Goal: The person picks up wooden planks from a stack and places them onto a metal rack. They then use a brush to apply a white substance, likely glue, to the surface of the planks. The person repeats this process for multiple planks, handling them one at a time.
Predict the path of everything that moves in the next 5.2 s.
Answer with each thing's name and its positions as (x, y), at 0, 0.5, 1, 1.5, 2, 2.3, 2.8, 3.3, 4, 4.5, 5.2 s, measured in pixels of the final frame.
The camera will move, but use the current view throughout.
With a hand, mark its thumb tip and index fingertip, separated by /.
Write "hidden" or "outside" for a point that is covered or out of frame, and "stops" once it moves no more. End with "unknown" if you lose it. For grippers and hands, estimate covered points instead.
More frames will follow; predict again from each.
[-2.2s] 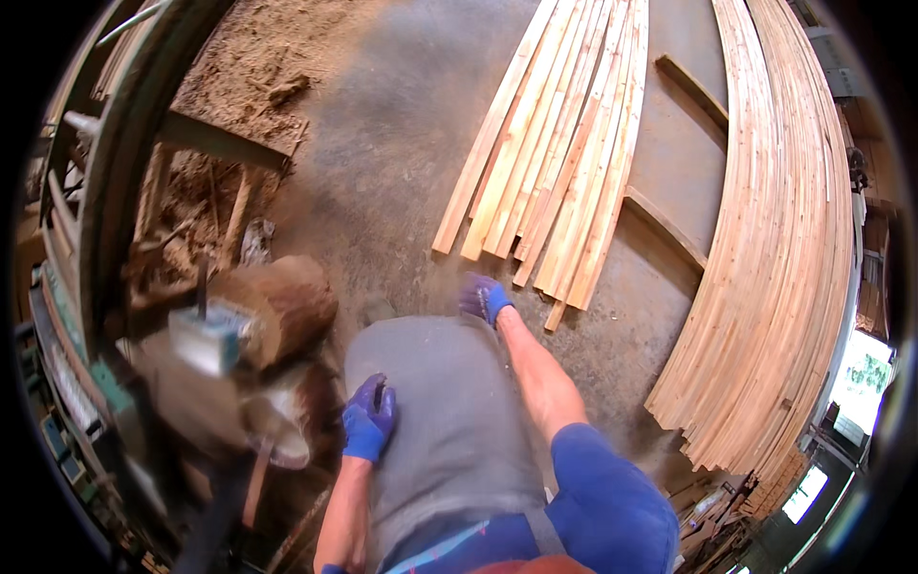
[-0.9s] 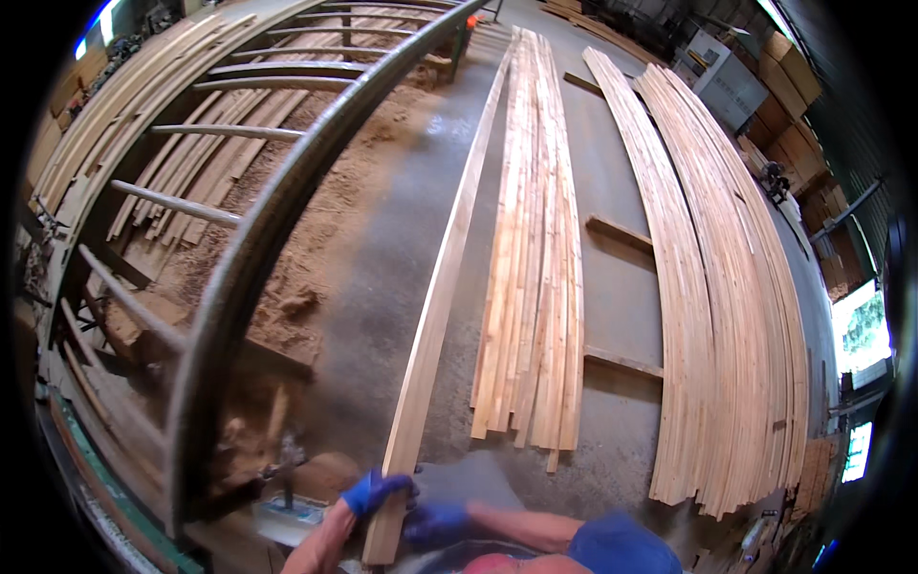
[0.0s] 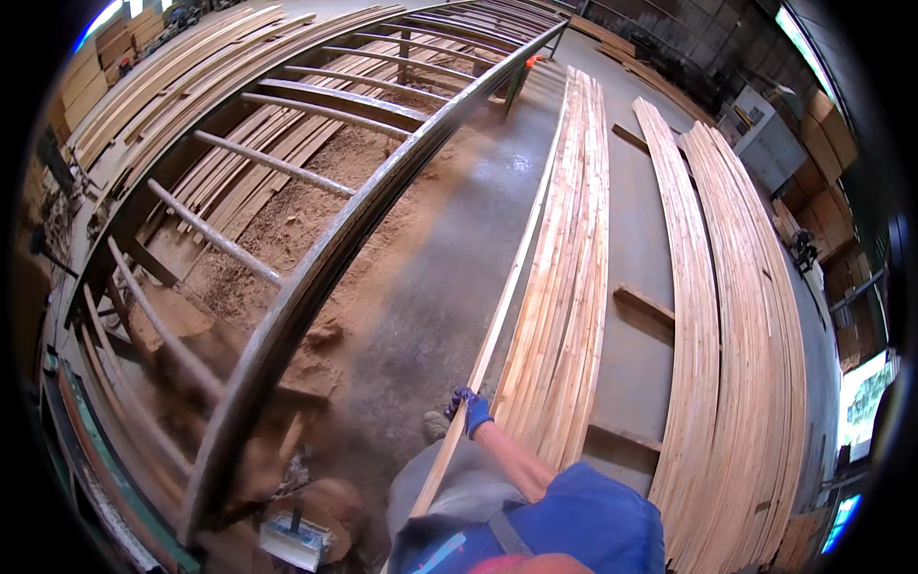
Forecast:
long wooden plank: (514, 280) (501, 288) (462, 279) (370, 232) (242, 158) (274, 179) stops
pair of wooden planks: hidden hidden hidden hidden hidden hidden (598, 402) (606, 439) (572, 414) (615, 402) (596, 353)
left hand: outside outside outside outside (143, 346)/(128, 324) (429, 480)/(430, 465) (512, 483)/(516, 466) (520, 475)/(529, 463) (508, 472)/(515, 460) (581, 474)/(575, 480) (567, 453)/(563, 461)
right hand: (460, 387)/(459, 391) (448, 398)/(449, 403) (406, 426)/(401, 413) (338, 320)/(325, 328) (502, 468)/(494, 473) (549, 518)/(544, 522) (572, 503)/(582, 506) (587, 493)/(594, 494) (537, 488)/(548, 489) (570, 520)/(575, 517) (543, 508)/(542, 498)

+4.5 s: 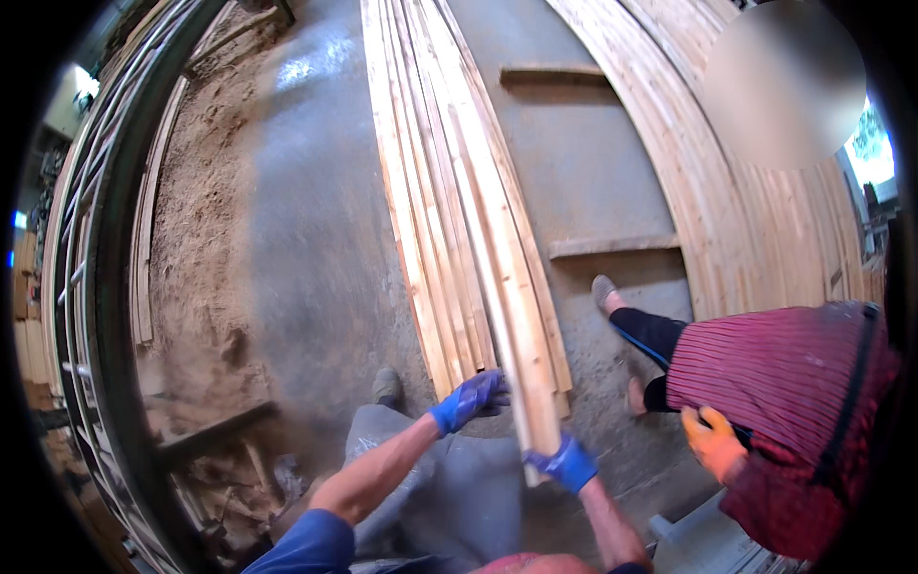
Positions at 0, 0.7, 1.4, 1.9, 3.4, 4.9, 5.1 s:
pair of wooden planks: (491, 230) (389, 176) (233, 168) (234, 68) (158, 67) (130, 128) (133, 128)
left hand: (499, 375)/(505, 382) (389, 383)/(415, 390) (189, 533)/(209, 538) (150, 247)/(165, 269) (97, 416)/(101, 419) (96, 409)/(95, 417) (93, 408)/(91, 414)
right hand: (525, 455)/(542, 438) (437, 478)/(430, 461) (201, 277)/(219, 293) (190, 223)/(189, 246) (134, 63)/(127, 80) (111, 137)/(113, 150) (116, 139)/(119, 149)

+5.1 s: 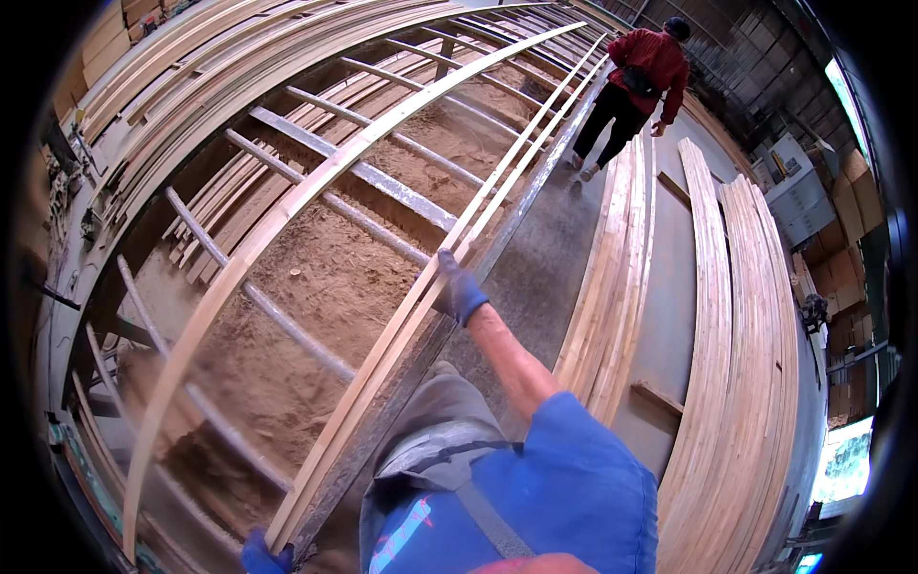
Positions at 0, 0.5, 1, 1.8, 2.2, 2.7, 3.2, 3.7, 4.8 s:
pair of wooden planks: (453, 247) (440, 245) (445, 250) (430, 235) (419, 239) (427, 244) (442, 245) (467, 210) (455, 204)
left hand: (290, 546)/(266, 536) (276, 525)/(268, 518) (242, 501)/(245, 501) (236, 489)/(239, 488) (253, 498)/(248, 490) (245, 490)/(249, 500) (296, 472)/(279, 458) (303, 467)/(287, 457) (385, 298)/(357, 283)
right hand: (439, 254)/(430, 263) (425, 255)/(420, 264) (452, 255)/(435, 261) (424, 231)/(403, 250) (394, 251)/(395, 266) (405, 267)/(402, 279) (409, 268)/(404, 272) (451, 256)/(438, 226) (468, 156)/(479, 161)

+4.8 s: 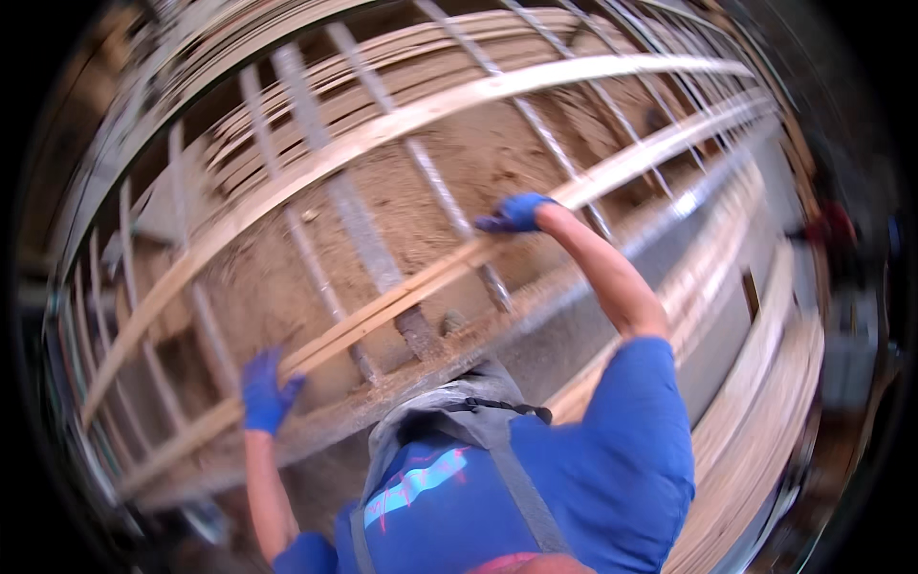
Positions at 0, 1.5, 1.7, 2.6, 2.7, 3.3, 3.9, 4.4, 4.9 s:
pair of wooden planks: (452, 265) (321, 266) (321, 259) (202, 312) (180, 334) (107, 466) (107, 466) (107, 466) hidden
left hand: (300, 374)/(278, 347) (287, 303)/(269, 296) (276, 301)/(257, 292) (257, 443)/(239, 424) (239, 493)/(222, 477) outside outside/(182, 573) (269, 549)/(271, 547) outside
right hand: (482, 224)/(505, 226) (523, 178)/(511, 155) (519, 174)/(507, 150) (300, 271)/(276, 245) (250, 331)/(232, 312) (206, 539)/(203, 537) (217, 529)/(218, 524) (196, 493)/(197, 487) (237, 571)/(239, 570)

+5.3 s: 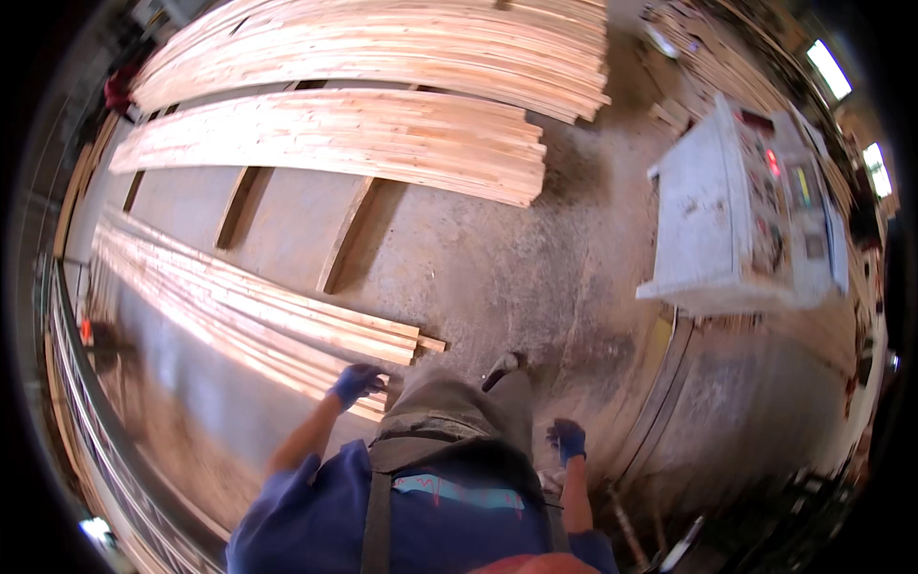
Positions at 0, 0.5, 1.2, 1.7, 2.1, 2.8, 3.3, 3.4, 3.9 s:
bundle of wooden planks: (316, 158) (316, 158) (397, 185) (415, 208) (413, 211) (430, 213) (389, 206) (380, 197) (349, 184)
left hand: (377, 369)/(381, 377) (402, 241)/(412, 248) (457, 207)/(472, 216) (475, 214)/(483, 215) (477, 214)/(484, 215) (471, 213)/(477, 213) (448, 222)/(460, 222) (451, 219)/(462, 219) (450, 200)/(465, 201)
right hand: (554, 418)/(553, 418) (539, 217)/(542, 225) (520, 196)/(526, 198) (521, 207)/(529, 206) (523, 206)/(529, 210) (517, 211)/(519, 214) (498, 216)/(501, 216) (498, 210)/(501, 198) (500, 197)/(498, 183)

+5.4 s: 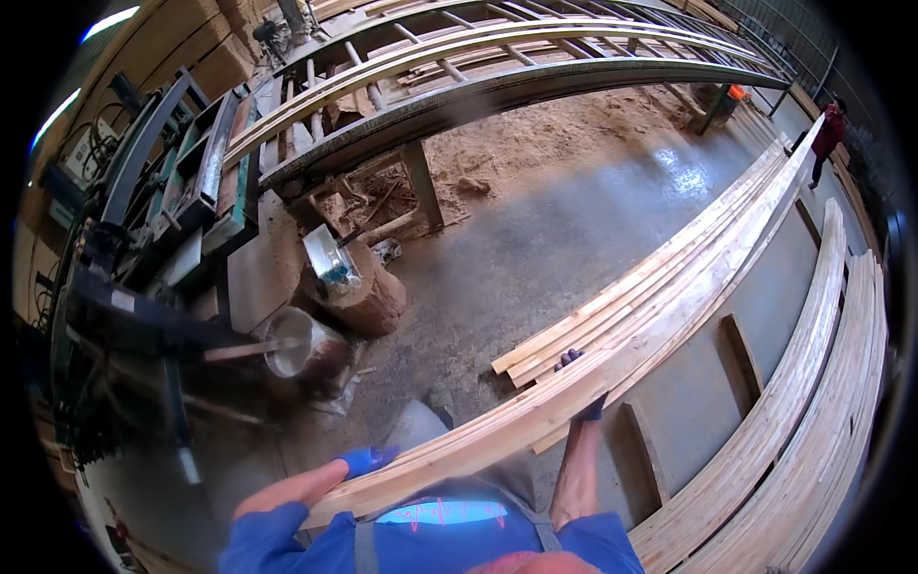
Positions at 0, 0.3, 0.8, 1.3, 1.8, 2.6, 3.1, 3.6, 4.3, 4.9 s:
pair of wooden planks: (480, 44) (480, 44) (480, 44) (480, 44) (480, 44) (480, 44) (480, 44) (480, 44) (428, 55) (458, 37)
bundle of wooden planks: (631, 352) (597, 279) (556, 152) (477, 73) (454, 107) (449, 106) (411, 116) (427, 126) (444, 92) (481, 65)
left hand: (396, 451)/(381, 460) (364, 380)/(360, 391) (363, 229)/(363, 247) (346, 110)/(346, 126) (373, 100)/(366, 118) (382, 56)/(377, 61) (396, 69)/(382, 80) (410, 77)/(398, 88) (405, 77)/(397, 84) (382, 88)/(377, 72)
right hand: (604, 366)/(582, 354) (555, 302)/(530, 290) (477, 192)/(467, 191) (425, 102)/(418, 106) (478, 67)/(484, 71) (451, 56)/(436, 48) (429, 64)/(427, 64) (441, 71)/(443, 73) (439, 63)/(422, 48) (432, 62)/(424, 60)

